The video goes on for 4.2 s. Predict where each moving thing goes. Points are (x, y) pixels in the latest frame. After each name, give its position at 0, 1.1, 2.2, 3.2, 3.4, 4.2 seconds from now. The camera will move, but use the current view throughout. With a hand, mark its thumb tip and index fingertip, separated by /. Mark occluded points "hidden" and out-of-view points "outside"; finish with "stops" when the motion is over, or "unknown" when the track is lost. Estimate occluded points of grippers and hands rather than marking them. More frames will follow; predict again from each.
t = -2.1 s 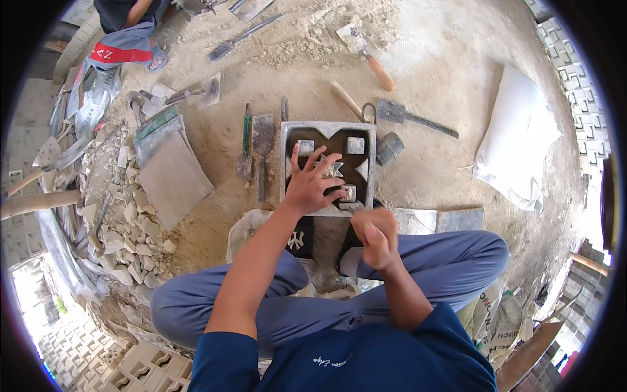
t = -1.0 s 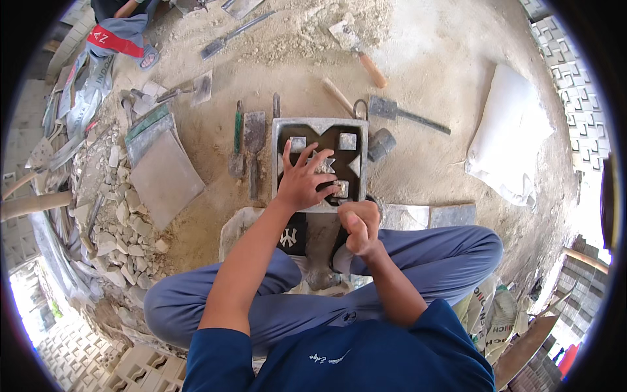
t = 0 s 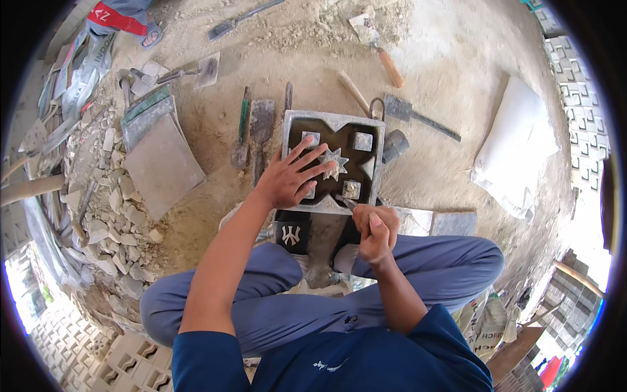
metal chisel scraper with flat blade: (350, 205) (358, 217) (332, 200) (345, 206) (345, 206) (342, 192)
left hand: (311, 181)/(332, 162) (311, 174)/(331, 158) (307, 179)/(328, 162) (304, 176)/(320, 165) (304, 178)/(320, 167) (308, 175)/(318, 148)
right hand: (378, 220)/(373, 237) (425, 254)/(382, 245) (353, 232)/(358, 241) (330, 231)/(346, 240) (325, 228)/(342, 240) (361, 223)/(353, 228)

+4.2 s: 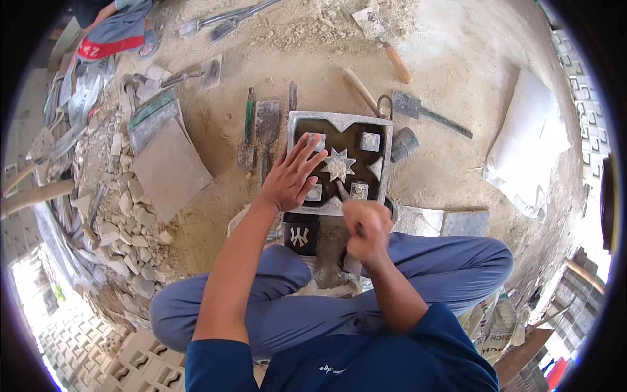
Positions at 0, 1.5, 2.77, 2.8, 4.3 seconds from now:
metal chisel scraper with flat blade: (346, 198) (340, 206) (335, 204) (336, 201) (389, 217)
left hand: (315, 178)/(324, 150) (295, 151)/(289, 145) (289, 154)/(286, 153) stops
right hand: (364, 231)/(358, 234) (366, 203)/(366, 219) (354, 225)/(353, 235) (358, 225)/(358, 236) (465, 233)/(432, 239)

